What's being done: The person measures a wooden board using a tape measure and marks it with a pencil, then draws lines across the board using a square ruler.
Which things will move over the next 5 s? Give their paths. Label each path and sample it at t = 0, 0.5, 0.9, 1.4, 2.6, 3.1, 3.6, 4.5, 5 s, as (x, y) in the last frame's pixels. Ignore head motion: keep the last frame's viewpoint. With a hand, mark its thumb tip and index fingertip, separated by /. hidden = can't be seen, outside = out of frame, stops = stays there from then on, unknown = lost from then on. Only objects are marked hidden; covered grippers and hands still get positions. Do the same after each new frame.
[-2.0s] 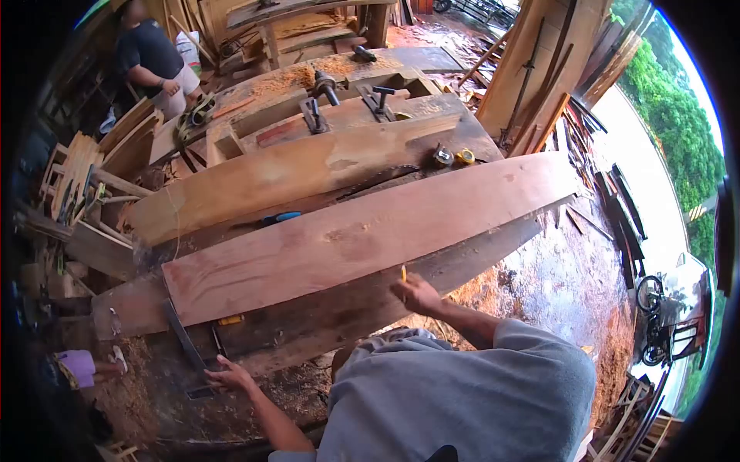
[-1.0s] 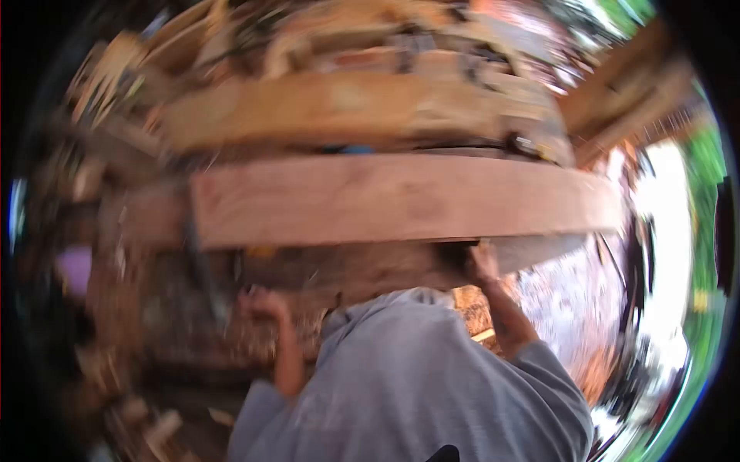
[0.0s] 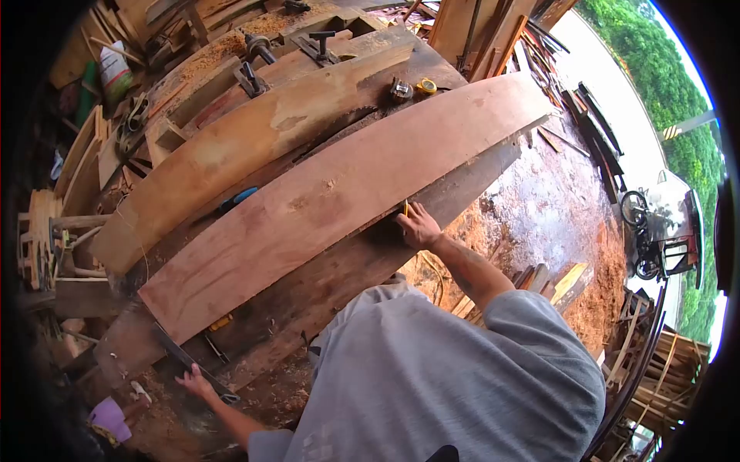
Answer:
metal try square: (190, 363) (175, 370) (227, 243) (478, 112) (471, 91) stops
yellow pencil: (407, 208) (413, 208) (405, 212) (522, 205) (514, 152) (515, 154) (507, 154) (498, 146) (497, 144)
left hand: (192, 364)/(176, 371) (183, 358)/(161, 362) (253, 283)/(210, 241) (468, 130)/(488, 112) (465, 101)/(481, 104) stops
right hand: (405, 229)/(398, 219) (410, 226)/(400, 217) (404, 232)/(397, 220) (499, 216)/(509, 194) (509, 145)/(503, 142) (509, 148)/(505, 143) (497, 147)/(500, 138) (492, 143)/(496, 140) (492, 141)/(495, 139)

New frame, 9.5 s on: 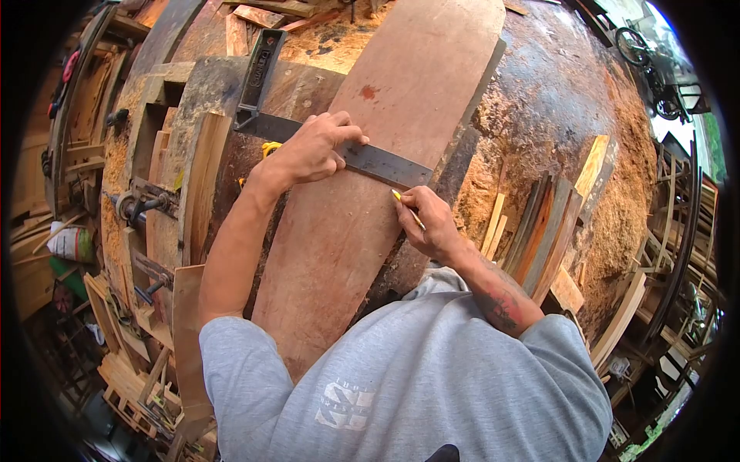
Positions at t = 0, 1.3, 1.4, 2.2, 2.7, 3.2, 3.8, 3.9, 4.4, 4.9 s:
metal try square: (325, 141) (325, 142) (323, 142) (308, 368) (299, 340) stops
yellow pencil: (410, 210) (408, 207) (413, 209) (333, 258) hidden hidden (322, 411) (326, 410) (305, 427) (313, 425)
chrome, black and yellow tape measure: (243, 182) (243, 182) (243, 182) (243, 182) (243, 182) (248, 191) (345, 419) (347, 418) (314, 438) (320, 427)
left hand: (332, 160)/(361, 141) (333, 160)/(360, 143) (334, 160)/(360, 141) (319, 372)/(293, 358) (321, 337)/(310, 323) (335, 395)/(320, 392) (326, 414)/(312, 400) (332, 413)/(318, 400) (310, 440)/(300, 426) (317, 428)/(301, 416)
right hand: (401, 208)/(408, 203) (401, 206)/(406, 203) (405, 205)/(410, 204) (339, 280)/(327, 268) (261, 168)/(228, 143) (240, 199)/(234, 185) (348, 428)/(322, 414) (352, 430)/(325, 414) (317, 444)/(307, 427) (327, 435)/(303, 417)

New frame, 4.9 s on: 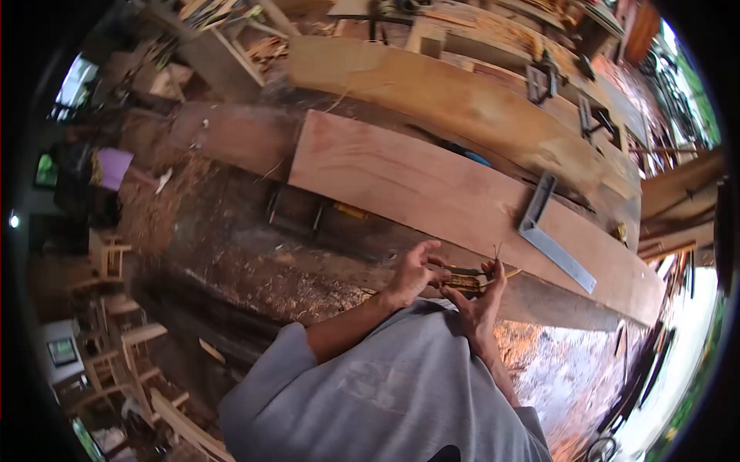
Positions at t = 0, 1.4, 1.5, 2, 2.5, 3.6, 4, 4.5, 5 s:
yellow pencil: (506, 276) (529, 256) (530, 255) (518, 250) (503, 245) (468, 236) (468, 237) (466, 237) (489, 253)
chrome, black and yellow tape measure: (466, 281) (519, 267) (519, 267) (519, 269) hidden (520, 277) (521, 276) (521, 276) (513, 277)
left hand: (446, 273)/(440, 245) (316, 182)/(295, 173) (390, 218)/(381, 200) (489, 285)/(505, 258) (488, 288)/(501, 262) (488, 287)/(502, 263) (491, 287)/(504, 264) (491, 287)/(505, 263) (485, 287)/(497, 264)
right hand: (444, 291)/(496, 259) (508, 266)/(521, 273) (508, 266)/(522, 272) (509, 267)/(524, 268) (496, 247)/(508, 235) (455, 236)/(454, 232) (457, 235)/(455, 231) (456, 234)/(454, 230) (497, 230)/(493, 226)

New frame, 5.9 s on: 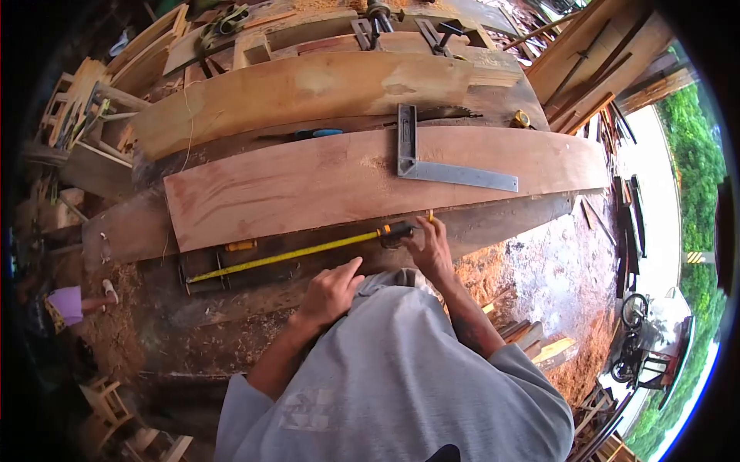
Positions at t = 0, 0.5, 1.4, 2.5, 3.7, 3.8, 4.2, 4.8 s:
metal try square: (445, 173) (449, 175) (396, 209) (302, 212) (311, 190) stops
yellow pencil: (430, 217) (441, 154) (397, 180) hidden (324, 237) (325, 240) (346, 211) (321, 134)
left hand: (363, 281)/(360, 260) (287, 259)/(279, 244) (366, 270)/(370, 236) (295, 266)/(278, 223) (303, 248)/(306, 215) (304, 249)/(307, 216) (307, 252)/(307, 215) (307, 255)/(308, 217)
right hand: (404, 242)/(420, 217) (433, 182)/(436, 161) (391, 218)/(390, 189) (347, 208)/(361, 207) (327, 240)/(329, 256) (329, 248)/(330, 258) (354, 223)/(352, 215) (321, 145)/(325, 146)

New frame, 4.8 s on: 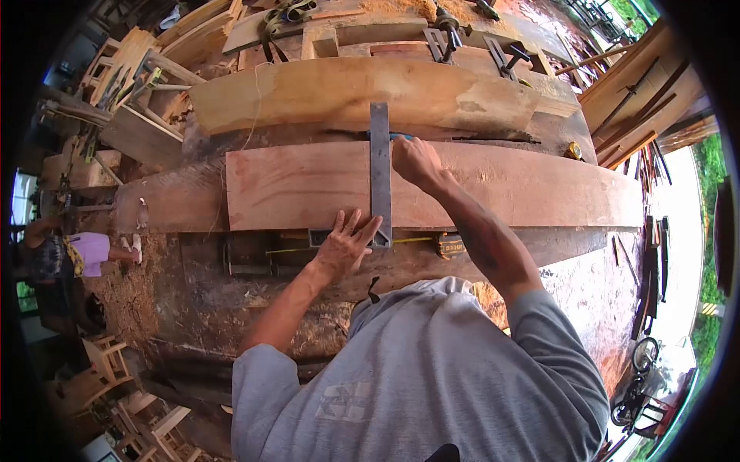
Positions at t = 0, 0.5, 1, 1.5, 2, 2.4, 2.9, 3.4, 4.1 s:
metal try square: (380, 191) (381, 190) (380, 188) (381, 187) (304, 185) (306, 182) (327, 200) (304, 231) (310, 202)
yellow pencil: (399, 139) (412, 152) (426, 168) (442, 186) (471, 239) (452, 229) (450, 228) (469, 231) (395, 171)
left hand: (367, 254)/(377, 218) (366, 252)/(377, 218) (368, 252)/(378, 218) (359, 251)/(375, 220) (273, 225)/(276, 184) (311, 199)/(293, 170) (323, 227)/(306, 192) (307, 253)/(280, 201) (287, 208)/(299, 164)
right hand: (398, 149)/(401, 150) (405, 236)/(405, 232) (396, 159)/(398, 159) (445, 206)/(437, 197) (460, 264)/(463, 247) (436, 256)/(446, 235) (436, 257)/(444, 235) (456, 261)/(463, 239) (392, 194)/(390, 181)

